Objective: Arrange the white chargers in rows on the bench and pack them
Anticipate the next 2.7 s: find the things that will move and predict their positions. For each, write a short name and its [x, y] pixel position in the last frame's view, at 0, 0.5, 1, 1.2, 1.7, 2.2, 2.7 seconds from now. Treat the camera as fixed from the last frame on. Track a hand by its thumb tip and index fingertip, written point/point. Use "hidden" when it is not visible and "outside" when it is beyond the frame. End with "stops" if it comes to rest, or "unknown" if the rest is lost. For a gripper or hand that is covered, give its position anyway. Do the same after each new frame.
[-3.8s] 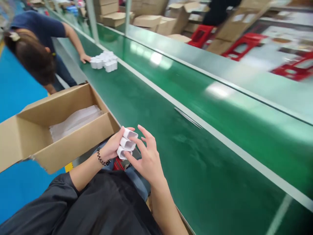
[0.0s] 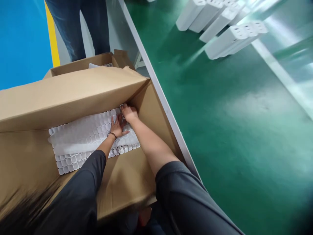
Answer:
bunch of three white charger shells: [124, 112] [127, 111] [126, 111] [128, 110] [123, 112] [120, 111] [89, 137]
left hand: [128, 132]/[126, 122] [127, 131]/[125, 120] [125, 119]/[121, 106] [128, 115]/[126, 107] [125, 114]/[120, 108] [124, 110]/[119, 108] [91, 139]/[85, 134]
right hand: [122, 113]/[122, 111] [122, 117]/[123, 111] [117, 149]/[114, 146] [127, 167]/[122, 162] [133, 173]/[128, 169] [134, 177]/[129, 173] [112, 158]/[109, 142]

